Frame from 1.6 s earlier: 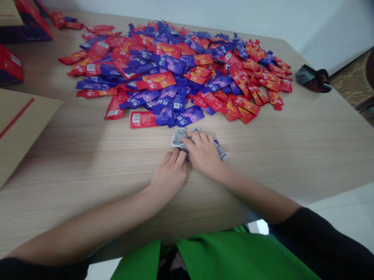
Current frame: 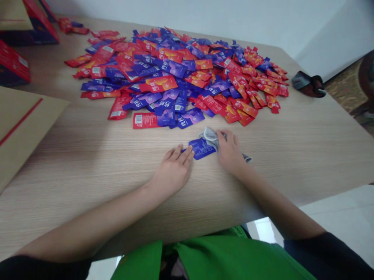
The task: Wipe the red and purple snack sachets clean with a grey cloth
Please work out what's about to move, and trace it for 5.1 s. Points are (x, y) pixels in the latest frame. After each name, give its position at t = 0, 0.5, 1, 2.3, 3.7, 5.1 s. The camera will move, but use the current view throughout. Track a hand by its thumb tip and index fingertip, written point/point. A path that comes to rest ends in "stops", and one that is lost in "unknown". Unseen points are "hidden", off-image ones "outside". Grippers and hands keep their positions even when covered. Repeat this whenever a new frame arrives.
grey cloth: (214, 138) (210, 142) (214, 141) (230, 144) stops
purple snack sachet: (203, 148) (201, 145) (201, 144) (194, 141) hidden hidden
left hand: (186, 168)/(193, 154) (188, 168)/(194, 154) (187, 169)/(194, 153) (190, 145)/(196, 136) (205, 63)/(207, 56) (199, 173)/(205, 165)
right hand: (221, 146)/(216, 131) (220, 151)/(209, 145) (224, 148)/(213, 143) (204, 137)/(200, 130) (213, 67)/(215, 64) (211, 148)/(202, 153)

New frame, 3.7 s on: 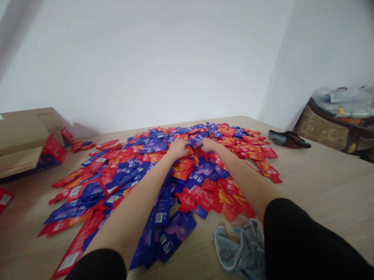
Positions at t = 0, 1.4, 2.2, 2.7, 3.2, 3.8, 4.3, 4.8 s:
grey cloth: (241, 249) (241, 249) (201, 259) (199, 268) (227, 256) outside outside outside
left hand: (189, 150)/(189, 144) outside outside outside outside outside outside outside
right hand: (198, 150)/(199, 147) outside outside outside outside/(226, 265) outside/(263, 269) outside/(256, 268) outside

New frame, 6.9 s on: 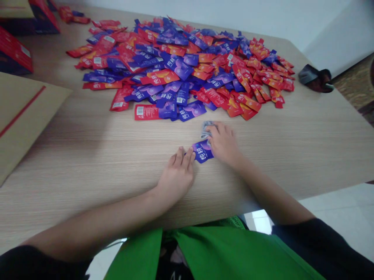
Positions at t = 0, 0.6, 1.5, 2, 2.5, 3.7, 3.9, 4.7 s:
grey cloth: (208, 130) (214, 139) (234, 133) (239, 140) (190, 134) (208, 139) (203, 144) (228, 134)
purple snack sachet: (205, 150) (206, 150) (213, 147) (212, 142) (209, 147) (203, 147) (207, 146) (209, 143)
left hand: (189, 170)/(193, 154) (189, 169)/(194, 154) (203, 153)/(198, 145) (200, 149)/(201, 143) (190, 166)/(191, 154) stops
right hand: (209, 138)/(206, 131) (217, 146)/(213, 140) (239, 139)/(233, 133) (241, 145)/(238, 140) (198, 139)/(190, 130) (215, 147)/(207, 132) (210, 152)/(201, 140) (229, 142)/(223, 128)

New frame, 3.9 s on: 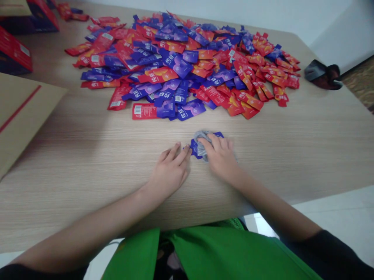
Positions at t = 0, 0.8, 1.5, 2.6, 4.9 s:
grey cloth: (202, 144) (228, 134) (234, 126) (216, 136) (240, 137)
purple snack sachet: (206, 146) (208, 143) (212, 145) (192, 145) hidden
left hand: (185, 166)/(190, 152) (185, 166)/(192, 153) (213, 139)/(217, 142) (190, 138)/(177, 125) unknown
right hand: (209, 152)/(200, 140) (229, 142)/(223, 127) (238, 133)/(232, 119) (222, 142)/(211, 129) (202, 54)/(202, 57)

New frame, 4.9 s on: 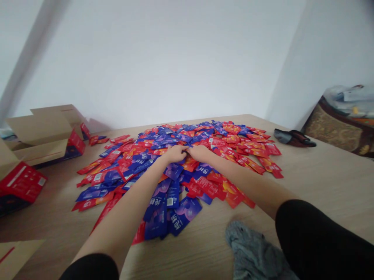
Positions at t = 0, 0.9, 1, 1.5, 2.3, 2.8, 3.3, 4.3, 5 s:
grey cloth: (257, 253) (257, 253) (257, 253) (262, 253) (199, 265) (215, 259) (200, 261) outside outside
red snack sachet: hidden (202, 267) outside outside outside outside outside outside outside
right hand: (190, 152)/(192, 152) (230, 261)/(203, 258) outside/(212, 279) (259, 248)/(244, 223) (207, 271)/(195, 245) (230, 262)/(216, 245) (213, 269)/(209, 254) outside/(181, 274) (240, 257)/(250, 256)

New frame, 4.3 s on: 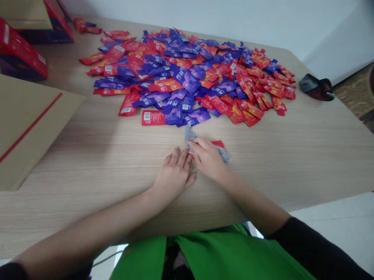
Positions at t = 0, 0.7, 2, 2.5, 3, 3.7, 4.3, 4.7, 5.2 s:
grey cloth: (194, 142) (244, 149) (227, 149) (224, 146) (248, 146) (235, 155) (232, 144) (247, 142) (217, 137)
red snack sachet: (209, 150) (209, 152) (208, 150) (207, 148) (212, 148) (194, 147) (194, 147) (199, 146) (201, 145)
left hand: (194, 173)/(191, 155) (195, 172)/(192, 154) (193, 171)/(193, 154) (192, 170)/(192, 154) (204, 155)/(201, 153) (189, 139)/(174, 132) (184, 150)/(184, 138) (184, 149)/(187, 144) (194, 163)/(199, 151)
right hand: (198, 149)/(189, 140) (233, 137)/(238, 139) (223, 148)/(218, 142) (223, 146)/(217, 140) (244, 141)/(239, 136) (226, 150)/(218, 145) (227, 140)/(223, 136) (239, 137)/(236, 133) (214, 137)/(206, 130)

